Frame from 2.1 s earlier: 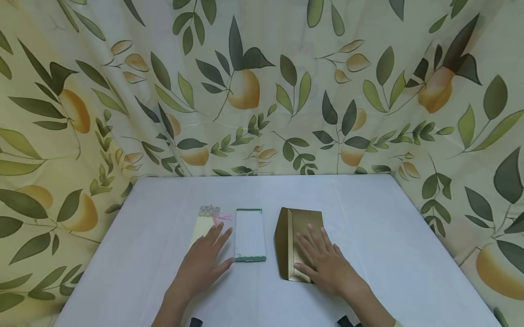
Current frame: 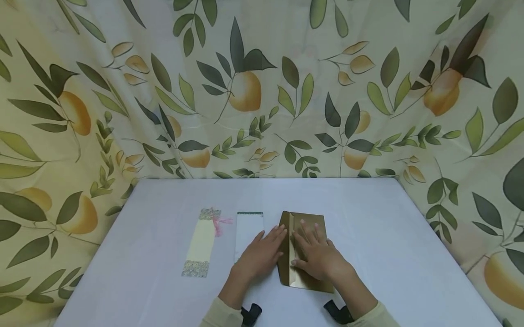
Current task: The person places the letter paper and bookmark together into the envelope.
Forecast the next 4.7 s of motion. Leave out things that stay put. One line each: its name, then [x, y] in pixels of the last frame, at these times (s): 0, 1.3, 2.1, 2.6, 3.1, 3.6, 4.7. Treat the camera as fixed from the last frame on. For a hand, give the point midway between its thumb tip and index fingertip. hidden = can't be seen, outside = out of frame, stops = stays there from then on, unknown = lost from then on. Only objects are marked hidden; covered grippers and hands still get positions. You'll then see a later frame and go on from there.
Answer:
left hand: [293, 241] [294, 248] [294, 248] [292, 245] [287, 237] [274, 233] [260, 232]

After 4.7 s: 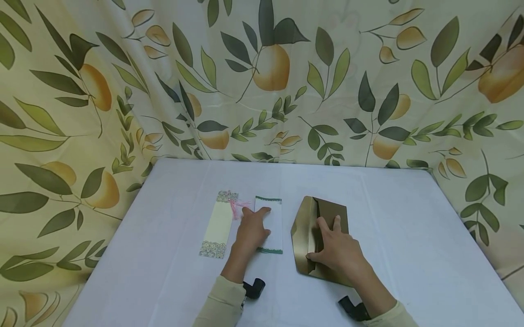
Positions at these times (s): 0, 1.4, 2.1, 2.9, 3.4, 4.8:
white letter paper with green edges: [270, 224] [270, 223] [269, 219] [277, 209] [290, 216] [302, 227]
left hand: [279, 221] [276, 220] [274, 213] [283, 206] [297, 213] [308, 224]

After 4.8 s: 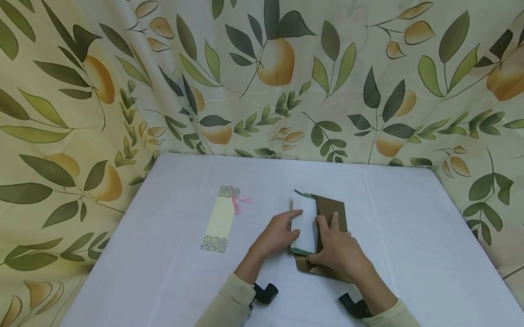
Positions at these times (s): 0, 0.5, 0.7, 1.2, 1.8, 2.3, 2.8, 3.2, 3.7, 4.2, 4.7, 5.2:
white letter paper with green edges: [305, 223] [304, 223] [305, 223] [305, 225] [308, 226] [309, 227] [309, 229] [308, 234] stops
left hand: [310, 221] [310, 220] [311, 221] [315, 223] [318, 225] [319, 228] [317, 226] [307, 220] [302, 216] [292, 211] [281, 207] [266, 202]
right hand: [320, 238] [318, 239] [316, 239] [314, 238] [315, 237] [313, 238] [313, 237] [312, 239] [312, 240] [312, 243] stops

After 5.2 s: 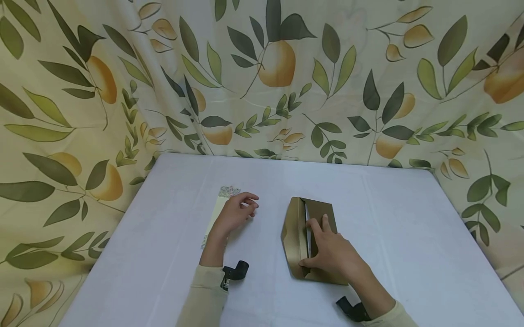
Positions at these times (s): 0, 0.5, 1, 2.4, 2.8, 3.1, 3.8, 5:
cream bookmark with pink tassel: [216, 213] [216, 213] [225, 220] stops
left hand: [266, 202] [250, 198] [240, 200] [223, 201] [229, 206] [233, 208] [236, 210] [233, 215]

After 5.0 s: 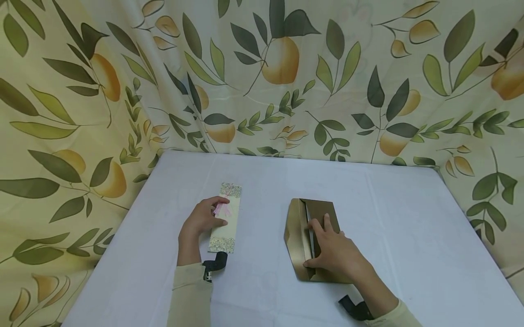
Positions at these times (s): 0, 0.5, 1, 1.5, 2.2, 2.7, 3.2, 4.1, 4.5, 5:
cream bookmark with pink tassel: [226, 217] [226, 216] [230, 214] [238, 211] [251, 211] [253, 210] [254, 210] [258, 212] [265, 215] [270, 219]
left hand: [236, 213] [237, 212] [241, 209] [249, 205] [261, 205] [263, 206] [263, 207] [268, 209] [275, 212] [280, 216]

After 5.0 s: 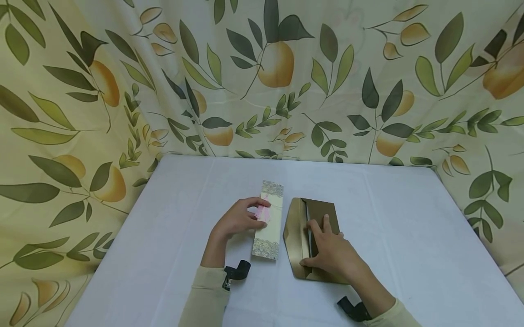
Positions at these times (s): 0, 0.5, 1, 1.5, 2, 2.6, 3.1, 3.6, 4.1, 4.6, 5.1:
cream bookmark with pink tassel: [269, 220] [274, 224] [282, 227] [287, 229] [287, 230] [288, 229] [289, 228] [291, 229] [293, 230] [296, 232] [298, 233]
left hand: [278, 217] [282, 221] [291, 222] [295, 223] [296, 222] [297, 222] [296, 222] [299, 223] [301, 224] [304, 225] [306, 228]

